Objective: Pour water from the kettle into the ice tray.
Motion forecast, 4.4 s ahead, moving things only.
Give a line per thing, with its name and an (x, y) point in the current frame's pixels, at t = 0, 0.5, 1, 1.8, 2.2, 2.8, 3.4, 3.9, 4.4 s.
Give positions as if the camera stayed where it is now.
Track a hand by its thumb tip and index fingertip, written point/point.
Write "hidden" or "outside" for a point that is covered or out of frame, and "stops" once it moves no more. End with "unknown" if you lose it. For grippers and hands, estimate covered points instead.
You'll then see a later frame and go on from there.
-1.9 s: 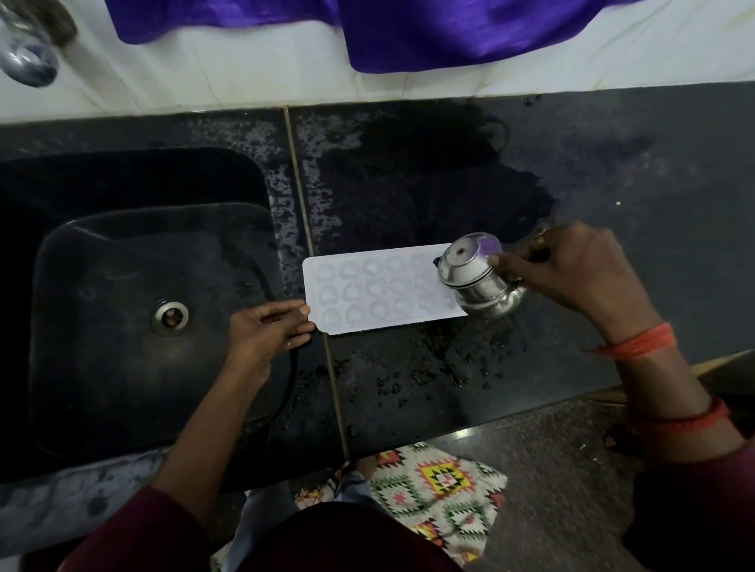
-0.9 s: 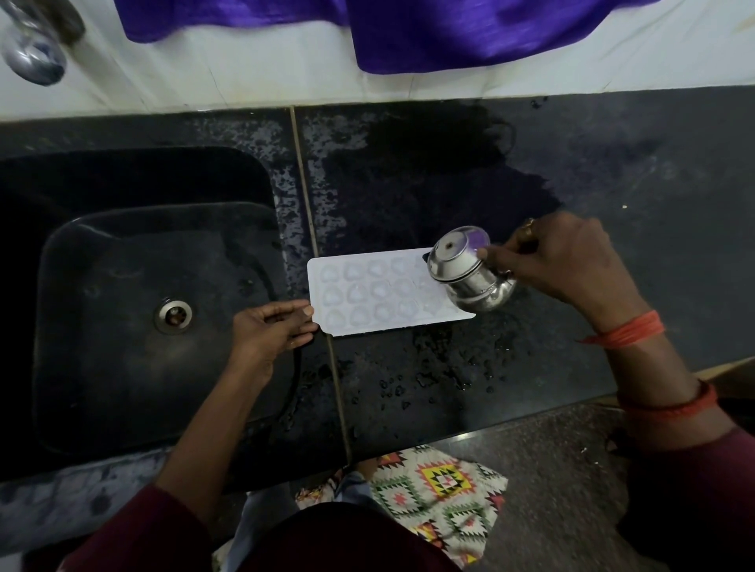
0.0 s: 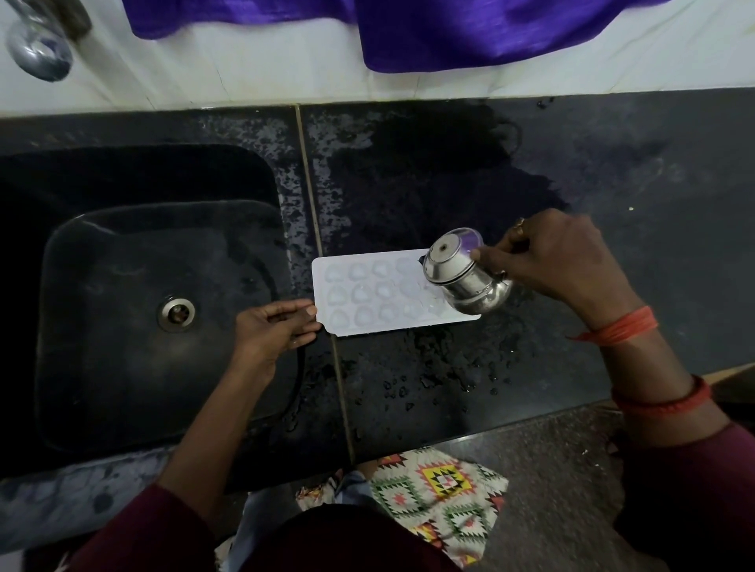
small steel kettle with lid: (465, 270) (468, 273) (466, 294) (469, 292) (469, 303) (464, 313) (466, 314) (443, 317) (440, 317)
right hand: (474, 249)/(495, 260) (481, 255)/(500, 269) (473, 276)/(497, 287) (475, 272)/(499, 282) (476, 290)/(504, 297) (466, 301)/(502, 309) (470, 300)/(499, 306) (444, 304)/(471, 305) (441, 306)/(469, 307)

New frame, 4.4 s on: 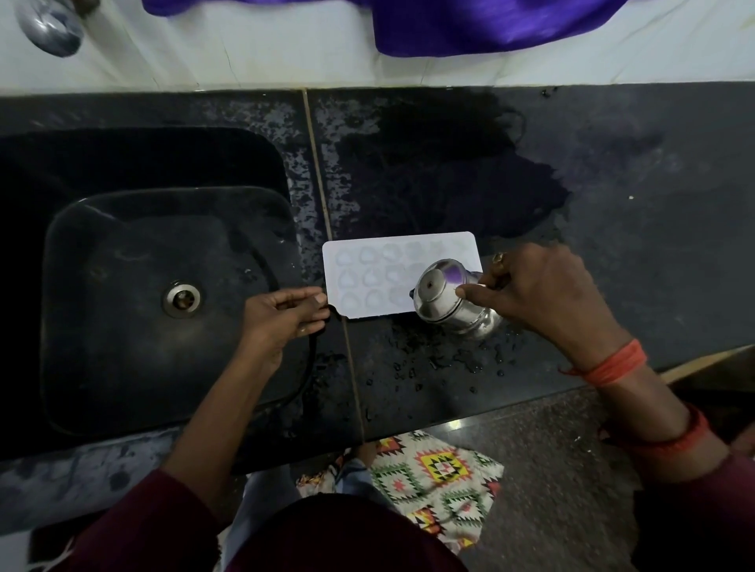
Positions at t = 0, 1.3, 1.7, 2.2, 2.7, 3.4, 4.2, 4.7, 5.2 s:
small steel kettle with lid: (453, 297) (450, 272) (448, 268) (443, 253) (441, 250) (415, 248) (410, 250) (415, 260) (420, 280)
white plastic ice tray: (403, 275) (403, 274) (401, 275) (401, 275) (401, 275) (401, 279) (401, 280) (393, 282) (383, 276)
right hand: (455, 285)/(481, 288) (452, 260)/(477, 262) (453, 252)/(475, 254) (442, 236)/(472, 235) (442, 234)/(471, 232) (412, 231)/(439, 230) (406, 233)/(432, 229) (416, 247)/(445, 253) (419, 267)/(445, 265)

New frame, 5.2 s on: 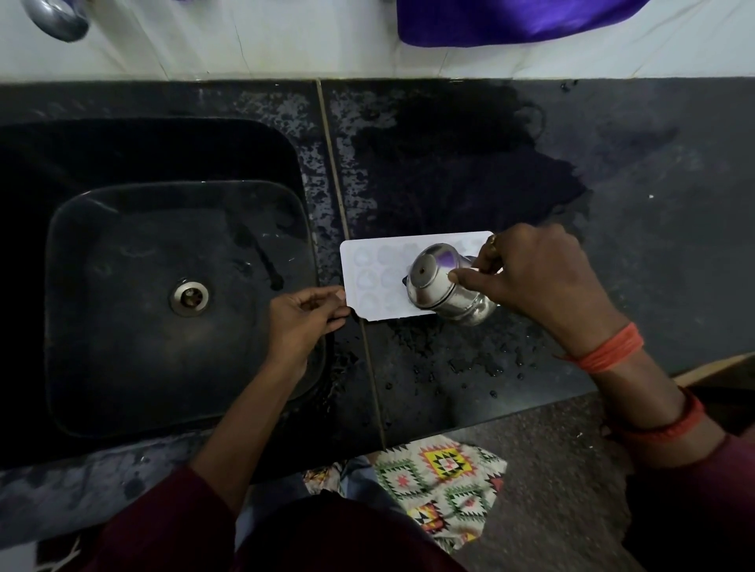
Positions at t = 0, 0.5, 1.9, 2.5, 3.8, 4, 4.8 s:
small steel kettle with lid: (447, 283) (448, 278) (446, 295) (451, 295) (416, 296) stops
white plastic ice tray: (403, 277) (404, 277) (407, 273) (412, 273) (389, 265) stops
right hand: (448, 270)/(472, 268) (447, 264)/(472, 257) (445, 282)/(475, 275) (450, 283)/(482, 274) (415, 286)/(449, 273) stops

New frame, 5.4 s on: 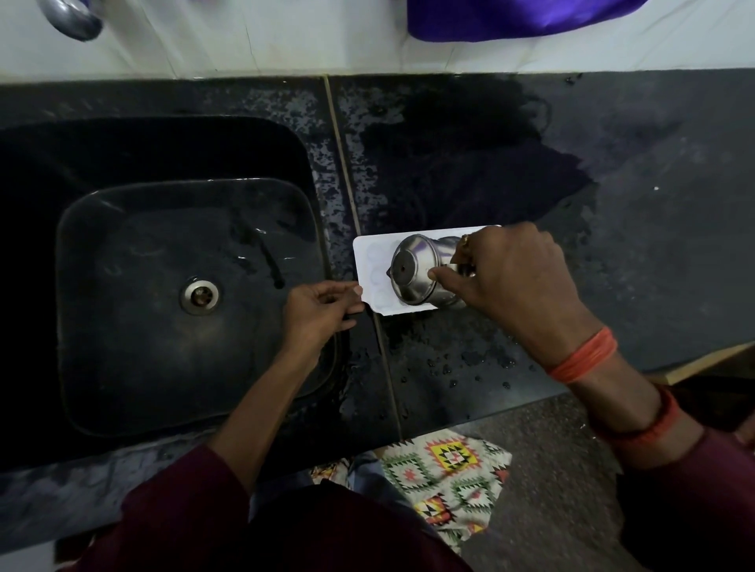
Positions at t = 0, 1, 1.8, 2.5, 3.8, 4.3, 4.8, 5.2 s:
small steel kettle with lid: (427, 271) (428, 265) (426, 250) (420, 237) (420, 236) (419, 214) (415, 168) (414, 173)
white plastic ice tray: (382, 275) (383, 276) (411, 290) (421, 280) (424, 279) (433, 272) stops
right hand: (429, 263)/(463, 257) (428, 258)/(462, 254) (426, 244)/(458, 239) (417, 236)/(448, 227) (420, 233)/(448, 228) (436, 202)/(460, 211) (447, 171)/(442, 194) (442, 181)/(436, 202)

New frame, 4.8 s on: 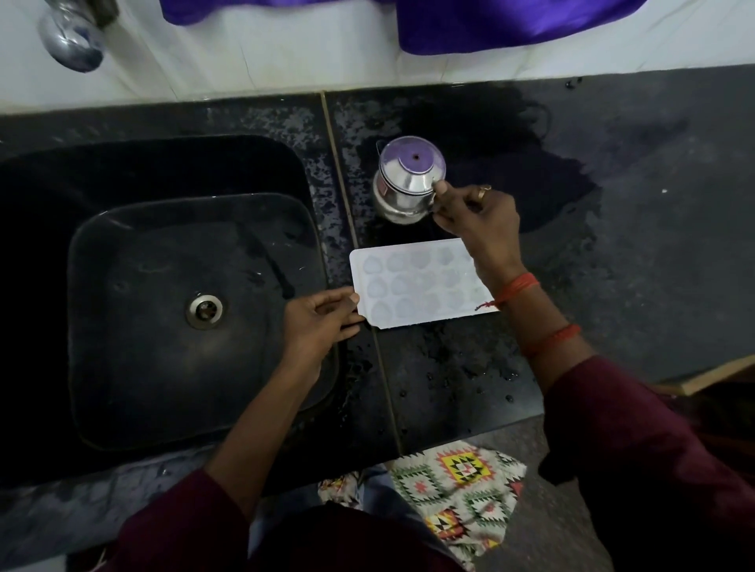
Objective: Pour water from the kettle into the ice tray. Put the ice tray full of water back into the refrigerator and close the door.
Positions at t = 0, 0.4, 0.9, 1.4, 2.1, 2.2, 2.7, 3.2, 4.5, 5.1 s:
white plastic ice tray: (426, 282) (429, 282) (432, 282) (433, 280) (437, 285) (439, 285) (479, 304) (556, 365) outside outside
left hand: (356, 296)/(354, 292) (357, 293)/(356, 292) (354, 286)/(353, 285) (356, 281)/(353, 280) (356, 283)/(351, 279) (356, 282)/(351, 277) (386, 292)/(384, 287) (450, 323)/(449, 316) outside outside
right hand: (439, 183)/(436, 206) (436, 193)/(432, 213) (482, 223)/(483, 219) (513, 255)/(505, 250) (516, 265)/(508, 258) (518, 267)/(512, 260) (564, 287)/(555, 281) (660, 377)/(632, 360) outside outside

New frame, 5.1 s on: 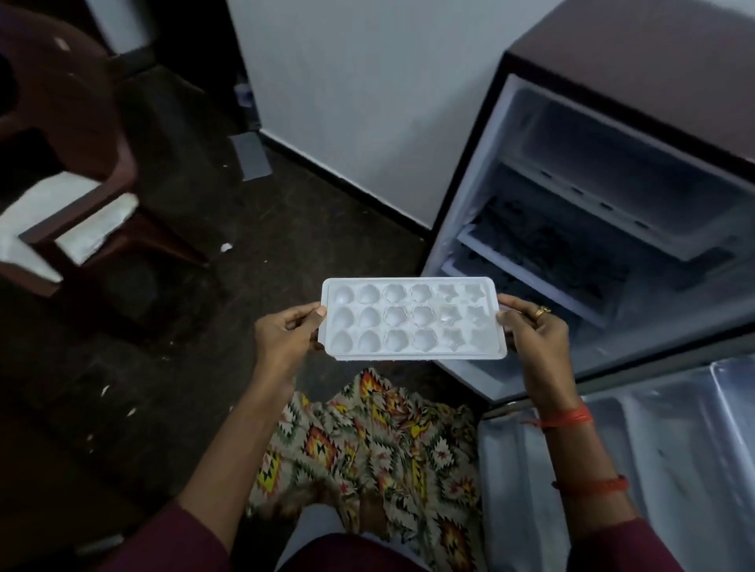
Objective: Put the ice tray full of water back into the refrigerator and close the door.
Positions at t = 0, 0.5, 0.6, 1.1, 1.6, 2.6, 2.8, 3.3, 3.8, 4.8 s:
white plastic ice tray: (412, 318) (518, 243) (537, 230) (596, 201) (605, 186) (616, 166) stops
left hand: (324, 311)/(323, 305) (438, 214)/(437, 214) (458, 201)/(458, 200) (519, 180)/(522, 174) (539, 164)/(549, 153) (562, 150)/(546, 144) (549, 157)/(550, 146) (585, 229)/(595, 211) outside unknown
right hand: (502, 316)/(494, 301) (606, 269)/(608, 258) (624, 261)/(627, 251) (668, 238)/(674, 224) (666, 226)/(679, 201) (678, 197)/(682, 185) (676, 215)/(677, 195) (677, 288)/(686, 270) outside unknown

